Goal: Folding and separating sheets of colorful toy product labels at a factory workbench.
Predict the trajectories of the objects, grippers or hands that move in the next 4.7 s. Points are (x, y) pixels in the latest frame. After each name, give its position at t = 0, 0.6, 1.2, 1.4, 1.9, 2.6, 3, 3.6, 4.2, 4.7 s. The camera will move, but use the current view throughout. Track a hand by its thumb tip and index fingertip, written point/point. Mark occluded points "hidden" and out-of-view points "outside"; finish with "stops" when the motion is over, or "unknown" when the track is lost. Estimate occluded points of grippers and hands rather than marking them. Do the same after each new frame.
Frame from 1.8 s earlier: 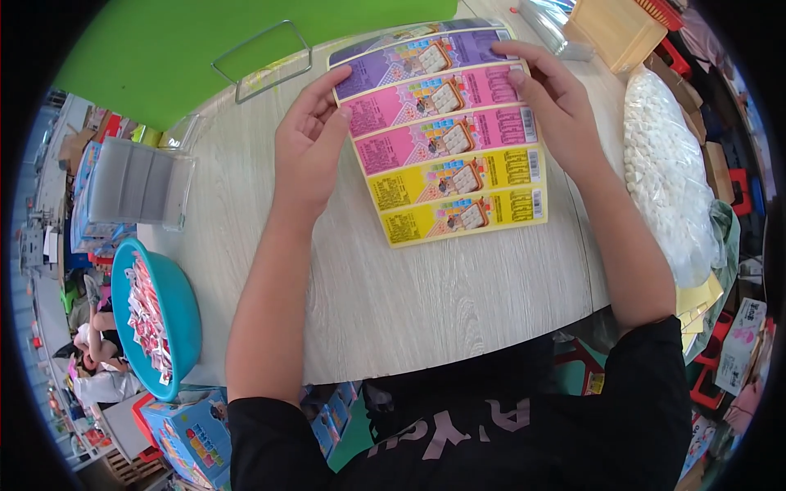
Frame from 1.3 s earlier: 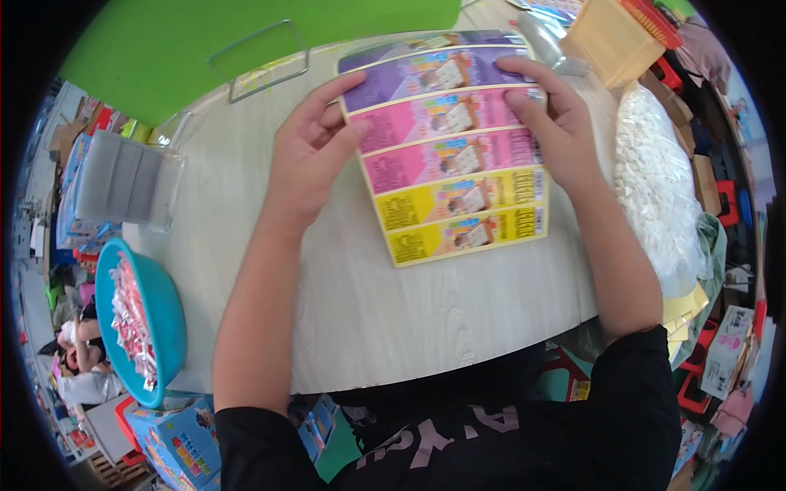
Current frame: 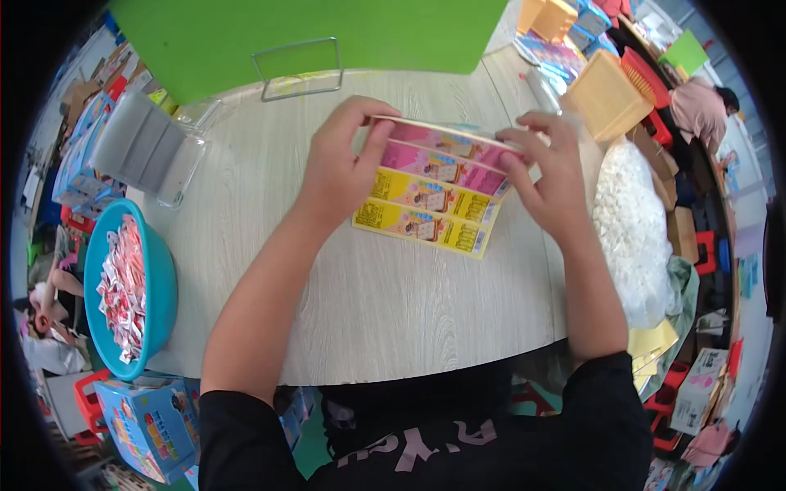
stack of colorful label sheets: (435, 179) (425, 191) (437, 203) (434, 207) (448, 211) (449, 211) (453, 212) (461, 227) (461, 227) (448, 241)
left hand: (385, 122)/(389, 115) (412, 108)/(416, 85) (397, 156)/(389, 168) (400, 159)/(390, 171) (405, 162)/(398, 166) (405, 162)/(399, 169) (404, 164)/(395, 171) (415, 176)/(400, 175) (413, 178)/(395, 178) (438, 203)/(443, 180)
right hand: (508, 157)/(507, 137) (497, 140)/(504, 139) (488, 146)/(495, 153) (487, 152)/(493, 158) (488, 149)/(474, 148) (470, 157)/(461, 154) (471, 157)/(463, 155) (481, 144)/(479, 151) (474, 148)/(476, 154) (468, 161)/(474, 160)

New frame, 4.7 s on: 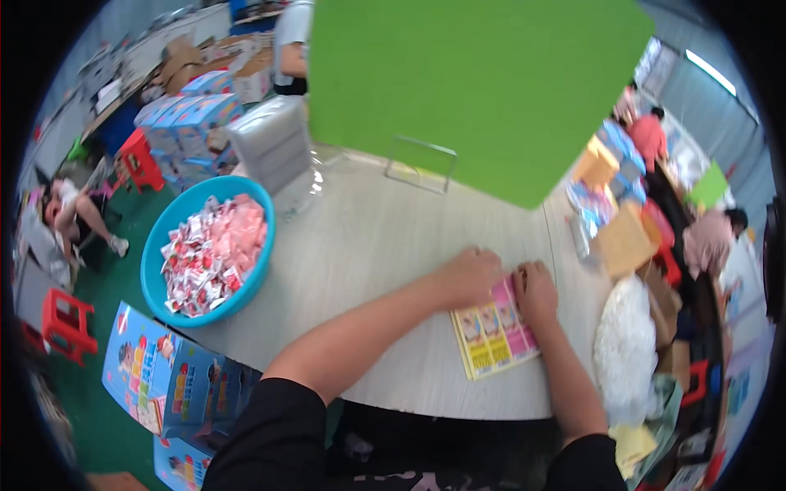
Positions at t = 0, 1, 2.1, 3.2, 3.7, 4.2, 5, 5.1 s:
left hand: (492, 296)/(498, 281) (487, 315)/(504, 283) (492, 319)/(505, 273) (500, 321)/(508, 278) (504, 327)/(511, 284) (503, 339)/(515, 299) stops
right hand: (518, 272)/(521, 272) (502, 300)/(513, 269) (507, 336)/(516, 307) (527, 381)/(545, 345) (537, 345)/(552, 306) (525, 299)/(523, 273) (534, 312)/(532, 299) (535, 313)/(532, 299)

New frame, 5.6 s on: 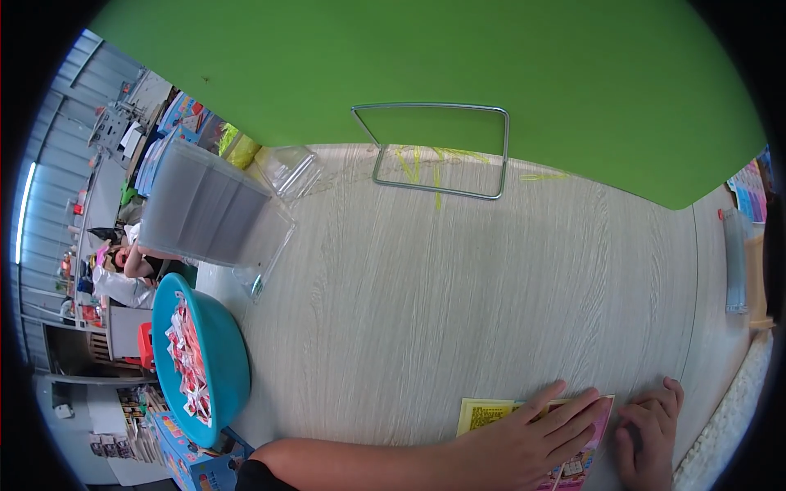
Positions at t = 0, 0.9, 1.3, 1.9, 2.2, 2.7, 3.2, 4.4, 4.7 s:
left hand: (556, 472)/(593, 426) (558, 474)/(598, 426) (558, 475)/(600, 419) (567, 445)/(597, 393) (575, 441)/(602, 388) (582, 439)/(611, 380) (572, 434)/(606, 379) (582, 424)/(604, 392) (575, 424)/(598, 390)
right hand: (620, 430)/(623, 411) (620, 421)/(622, 405) (608, 420)/(622, 390) (629, 369)/(632, 356) (630, 346)/(644, 319) (631, 349)/(655, 306) (617, 397)/(651, 362) (575, 484)/(606, 461) outside/(585, 484)

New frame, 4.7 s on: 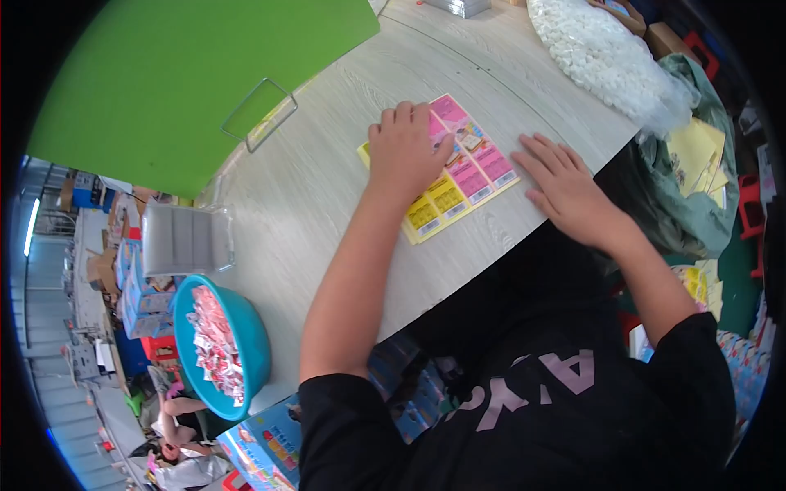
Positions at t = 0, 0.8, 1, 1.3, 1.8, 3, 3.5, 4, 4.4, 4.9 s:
stack of colorful label sheets: (438, 168) (450, 178) (439, 161) (424, 145) (419, 92) (419, 92) (420, 94) (424, 95) (435, 102) (455, 147)
left hand: (450, 137)/(426, 109) (455, 148)/(416, 116) (449, 134)/(409, 102) (428, 126)/(389, 94) (392, 106)/(365, 98) (388, 114)/(372, 104) (392, 114)/(374, 103) (393, 111)/(375, 98) (384, 117)/(380, 108) (412, 120)/(407, 121)
right hand: (537, 192)/(521, 154) (473, 116)/(458, 94) (438, 93)/(433, 94) (445, 112)/(441, 120) (452, 67)/(447, 69) (472, 35)/(443, 66) (468, 37)/(451, 68) (472, 40)/(461, 70) (474, 47)/(470, 76) (453, 90)/(461, 109)

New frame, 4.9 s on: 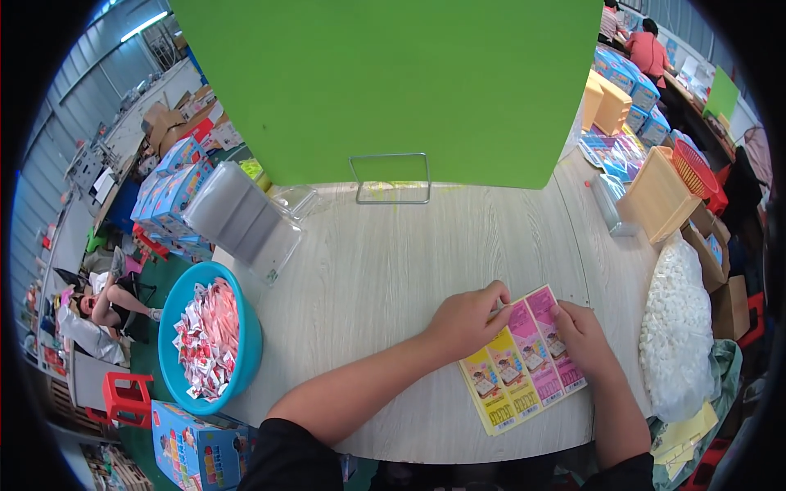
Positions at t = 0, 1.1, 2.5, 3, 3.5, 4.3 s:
stack of colorful label sheets: (521, 361) (515, 377) (502, 396) (502, 388) (468, 386) (441, 374)
left hand: (507, 307)/(501, 302) (509, 319)/(501, 319) (523, 319)/(514, 321) (532, 308)/(525, 312) (524, 299)/(515, 294) (512, 277)/(502, 279)
right hand: (555, 307)/(547, 322) (550, 308)/(550, 315) (530, 318)/(532, 324) (547, 339)/(556, 345) (520, 344)/(529, 349) (502, 347)/(514, 353)

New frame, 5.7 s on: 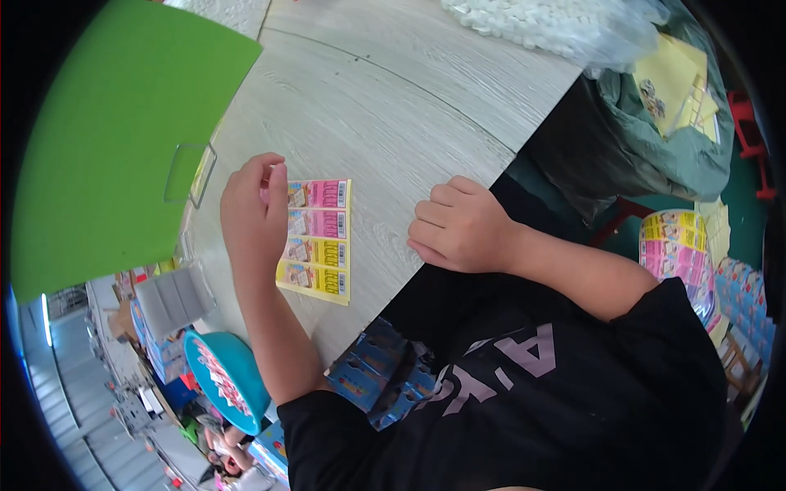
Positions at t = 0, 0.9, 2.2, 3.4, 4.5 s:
stack of colorful label sheets: (302, 239) (349, 228) (282, 228) (286, 267) (295, 272)
left hand: (275, 168)/(277, 161) (339, 206)/(301, 177) (266, 225)/(239, 210) (300, 223)/(293, 221) (303, 223)/(300, 225)
right hand: (421, 245)/(435, 239) (332, 153)/(321, 141) (311, 185)/(310, 177) (321, 208)/(317, 201) (322, 207)/(322, 205)

